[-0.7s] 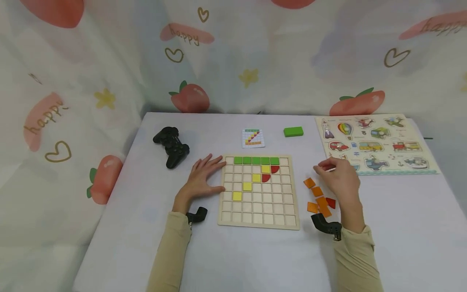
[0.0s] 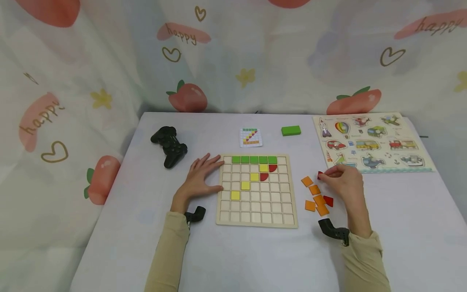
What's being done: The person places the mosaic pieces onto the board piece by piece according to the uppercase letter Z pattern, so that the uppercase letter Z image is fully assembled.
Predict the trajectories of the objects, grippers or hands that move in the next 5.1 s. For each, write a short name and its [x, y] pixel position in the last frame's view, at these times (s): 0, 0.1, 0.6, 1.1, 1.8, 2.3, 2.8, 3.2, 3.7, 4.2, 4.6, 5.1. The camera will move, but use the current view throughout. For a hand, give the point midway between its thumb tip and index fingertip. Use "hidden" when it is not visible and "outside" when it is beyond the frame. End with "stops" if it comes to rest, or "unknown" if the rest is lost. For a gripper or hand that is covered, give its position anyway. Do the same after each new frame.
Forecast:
red quarter-circle mosaic piece: [321, 175] [310, 171] [259, 184] [254, 186] stops
red quarter-circle mosaic piece: [328, 201] [328, 201] [328, 201] [328, 201] [328, 200] [329, 200] [311, 186] [253, 191] [246, 194] stops
right hand: [328, 174] [316, 168] [268, 183] [263, 185] [311, 180] [338, 204] [318, 188] [262, 191] [251, 194] [254, 192] [308, 177] [317, 179]

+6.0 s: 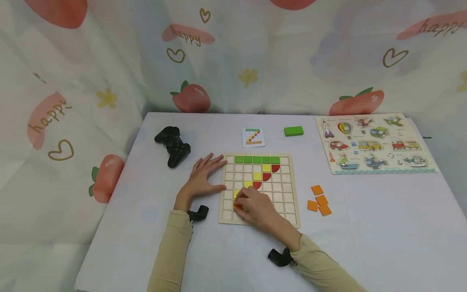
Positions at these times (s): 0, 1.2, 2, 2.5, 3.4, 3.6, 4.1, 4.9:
orange square mosaic piece: [317, 190] [320, 189] [249, 204] stops
orange square mosaic piece: [312, 206] [312, 206] [312, 206] [312, 206] [312, 199] [302, 192] [261, 202] [260, 203]
right hand: [243, 207] [325, 187] [254, 206] [270, 195] [317, 201] [308, 194] [268, 208] [318, 193]

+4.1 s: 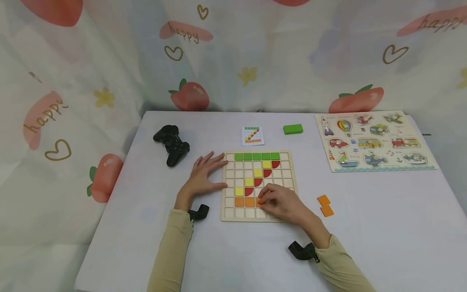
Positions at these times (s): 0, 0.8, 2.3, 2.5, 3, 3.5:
orange square mosaic piece: [327, 211] [327, 211] [327, 211] [327, 211] [321, 204] [284, 201]
right hand: [268, 206] [317, 191] [297, 201] [320, 206] [324, 204] [290, 203]

